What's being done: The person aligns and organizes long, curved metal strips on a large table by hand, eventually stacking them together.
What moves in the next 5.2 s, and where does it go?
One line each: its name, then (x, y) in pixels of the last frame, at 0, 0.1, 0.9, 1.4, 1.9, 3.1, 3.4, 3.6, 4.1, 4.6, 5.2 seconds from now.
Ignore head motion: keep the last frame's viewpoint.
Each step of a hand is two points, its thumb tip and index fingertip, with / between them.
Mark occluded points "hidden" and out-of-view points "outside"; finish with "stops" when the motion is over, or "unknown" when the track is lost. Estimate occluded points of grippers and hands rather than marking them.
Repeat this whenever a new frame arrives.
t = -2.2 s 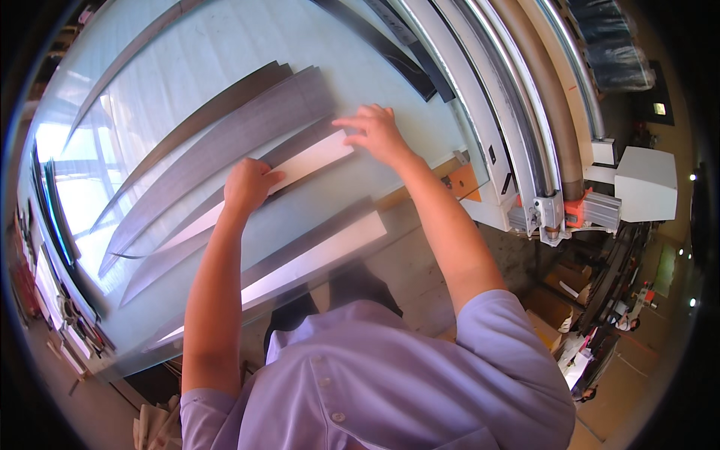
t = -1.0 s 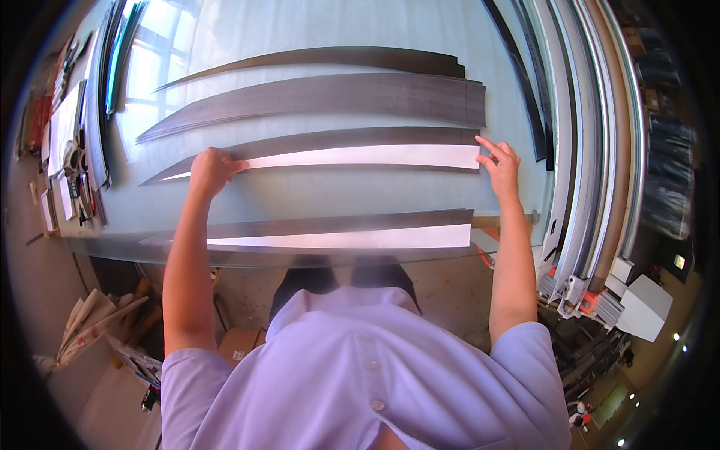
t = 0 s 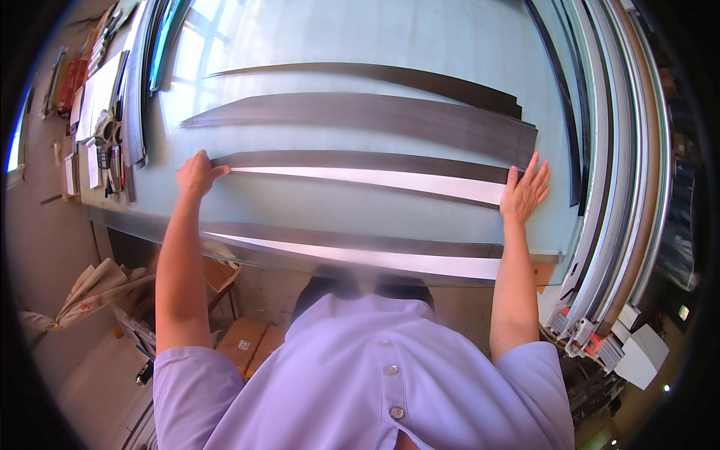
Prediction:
white-faced tapered strip: (360, 177) (358, 178) (380, 163) (370, 220) (368, 241) (365, 250) stops
gray curved strip: (354, 161) (354, 161) (374, 148) (367, 203) (366, 226) (361, 233) stops
gray curved strip: hidden hidden hidden hidden hidden (404, 111) (400, 109) (400, 107) (413, 129) (392, 161) (392, 161)
left hand: (227, 170)/(205, 167) (218, 170)/(196, 167) (323, 183)/(323, 141) (313, 241)/(315, 203) (312, 264)/(312, 222) (340, 139)/(337, 106) (341, 139)/(338, 106) (341, 139)/(337, 106) (319, 123)/(330, 108) (336, 157)/(339, 128) (398, 94)/(390, 66)
right hand: (512, 167)/(537, 153) (512, 166)/(537, 153) (447, 196)/(452, 163) (438, 263)/(444, 235) (428, 271)/(434, 253) (518, 145)/(519, 147) (522, 140)/(523, 145) (522, 132)/(526, 133) (543, 168)/(545, 166) (511, 146)/(512, 139) (507, 107)/(507, 104)

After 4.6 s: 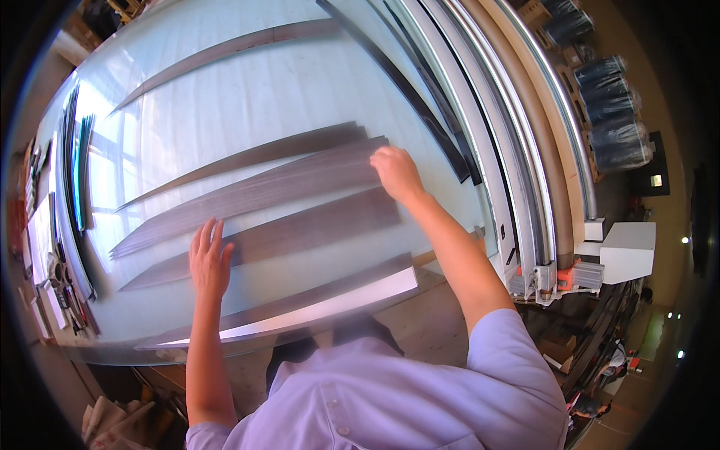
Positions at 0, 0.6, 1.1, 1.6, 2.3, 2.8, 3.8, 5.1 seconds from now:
white-faced tapered strip: hidden (252, 149) (287, 183) (323, 225) (324, 224) (322, 226) (277, 241) (261, 249)
left hand: (228, 246)/(219, 222) (257, 171)/(243, 151) (287, 203)/(284, 173) (338, 224)/(322, 230) (332, 224)/(316, 228) (335, 225)/(316, 229) (203, 263)/(194, 272) (146, 283)/(136, 286)
right hand: (371, 166)/(372, 159) (358, 133)/(357, 131) (369, 180)/(370, 180) (394, 209)/(389, 196) (390, 213)/(387, 200) (389, 210)/(388, 199) (399, 211)/(395, 195) (390, 184)/(408, 159)

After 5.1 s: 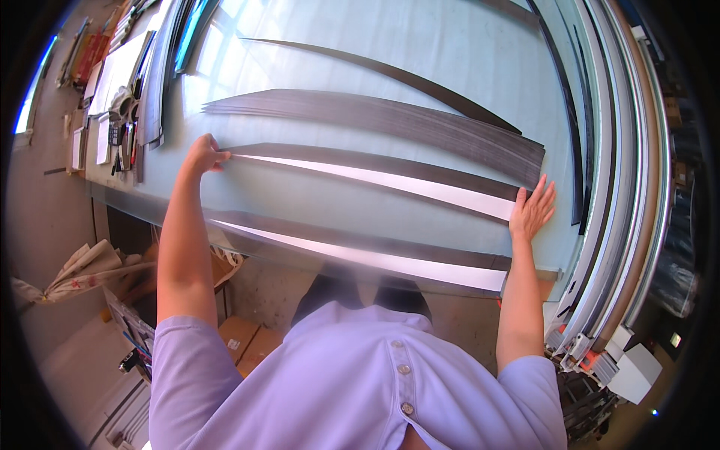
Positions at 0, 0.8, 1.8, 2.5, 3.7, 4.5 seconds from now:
gray curved strip: (366, 162) (394, 168) (369, 236) stops
white-faced tapered strip: (371, 177) (398, 185) (375, 253) stops
gray curved strip: hidden hidden hidden hidden (425, 120) (420, 169)
left hand: (229, 152)/(215, 150) (345, 199)/(350, 163) (330, 206)/(312, 175) (334, 148)/(330, 117) (361, 138)/(365, 109) (419, 133)/(423, 100)
right hand: (521, 187)/(546, 176) (460, 229)/(465, 200) (451, 235)/(480, 214) (510, 175)/(513, 170) (526, 153)/(535, 155) (513, 150)/(520, 145)

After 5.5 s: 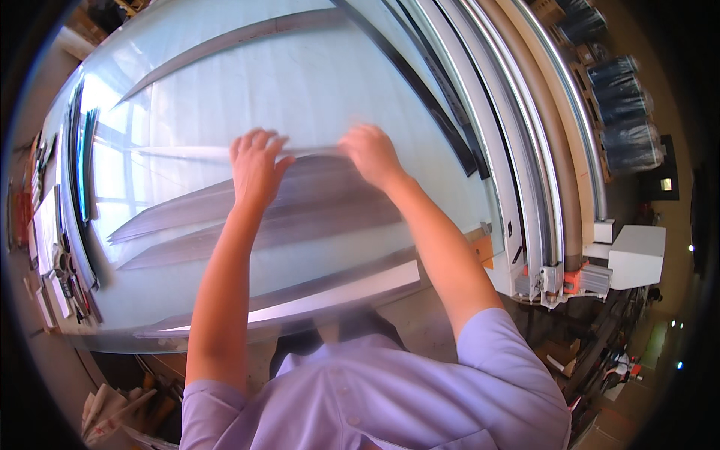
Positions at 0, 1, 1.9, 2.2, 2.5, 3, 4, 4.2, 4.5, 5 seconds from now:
white-faced tapered strip: (270, 152) (330, 216) (305, 222) (284, 229) (279, 231) (283, 233) (251, 247) (247, 252) (245, 254) (282, 235)
left hand: (287, 160)/(284, 147) (336, 215)/(323, 224) (260, 236)/(242, 234) (210, 246)/(198, 254) (212, 249)/(203, 252) (215, 252)/(205, 257) (161, 273)/(149, 277) (146, 280)/(134, 282) (148, 278)/(135, 280) (182, 265)/(175, 251)
right hand: (344, 150)/(345, 151) (390, 206)/(387, 195) (394, 206)/(389, 193) (397, 206)/(392, 193) (398, 207)/(393, 192) (400, 207)/(394, 192) (359, 187)/(374, 154) (362, 187)/(377, 155) (365, 187)/(378, 156) (415, 197)/(419, 184)

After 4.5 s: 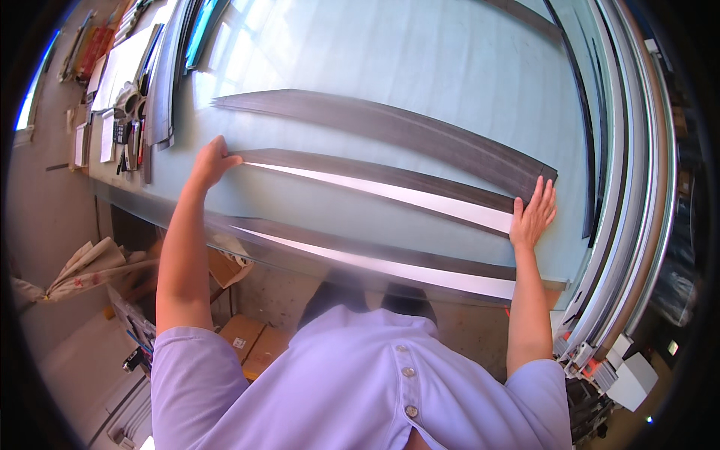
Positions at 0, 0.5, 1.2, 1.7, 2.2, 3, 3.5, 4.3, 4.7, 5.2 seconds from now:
white-faced tapered strip: (377, 189) (426, 192) (438, 194) (465, 224) (461, 201) (468, 203) (450, 197) (416, 189) (414, 188) (398, 184)
left hand: (238, 159)/(221, 154) (304, 166)/(305, 149) (421, 204)/(436, 187) (458, 215)/(466, 186) (479, 210)/(464, 203) (486, 210)/(472, 205) (430, 198)/(411, 182) (346, 173)/(328, 175) stops
right hand: (518, 196)/(543, 178) (543, 227)/(550, 219) (519, 234)/(530, 226) (549, 262)/(554, 263) (526, 220)/(528, 210) (521, 223)/(524, 210) (524, 224)/(527, 211) (526, 227)/(532, 209) (527, 227)/(533, 210) (407, 163)/(427, 135)

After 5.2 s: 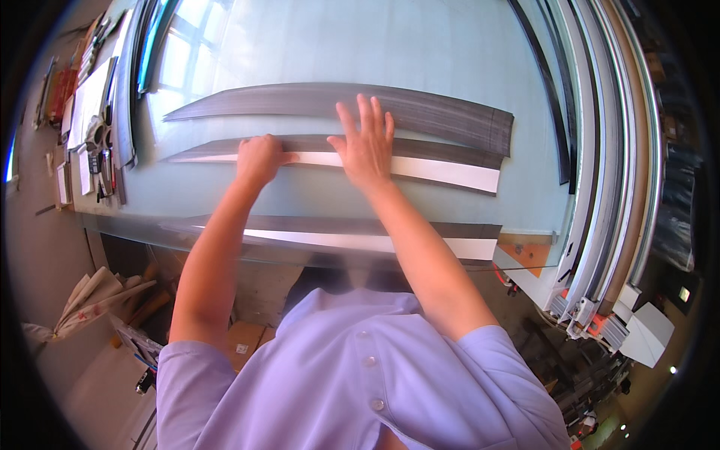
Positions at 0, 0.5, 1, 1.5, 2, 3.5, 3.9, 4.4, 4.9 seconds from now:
gray curved strip: (326, 144) (326, 144) (326, 144) (326, 144) (356, 142) (368, 229) stops
white-faced tapered strip: (343, 161) (327, 163) (326, 166) (349, 158) (363, 155) (368, 246) stops
stack of gray curved strips: (343, 102) (343, 102) (343, 102) (343, 102) (343, 102) (343, 102) (361, 126) stops
left hand: (293, 158)/(276, 161) (240, 158)/(223, 159) (198, 163)/(180, 160) (186, 152)/(179, 151) (315, 168)/(314, 131) (348, 137)/(347, 94) (363, 142)/(368, 105) (375, 142)/(365, 97) (375, 144)/(365, 97)
right hand: (342, 137)/(355, 105) (478, 144)/(503, 127) (480, 147)/(505, 129) (489, 144)/(517, 129) (415, 179)/(410, 140) (434, 156)/(440, 139) (504, 154)/(505, 156) (513, 157)/(515, 160) (511, 148)/(513, 152)

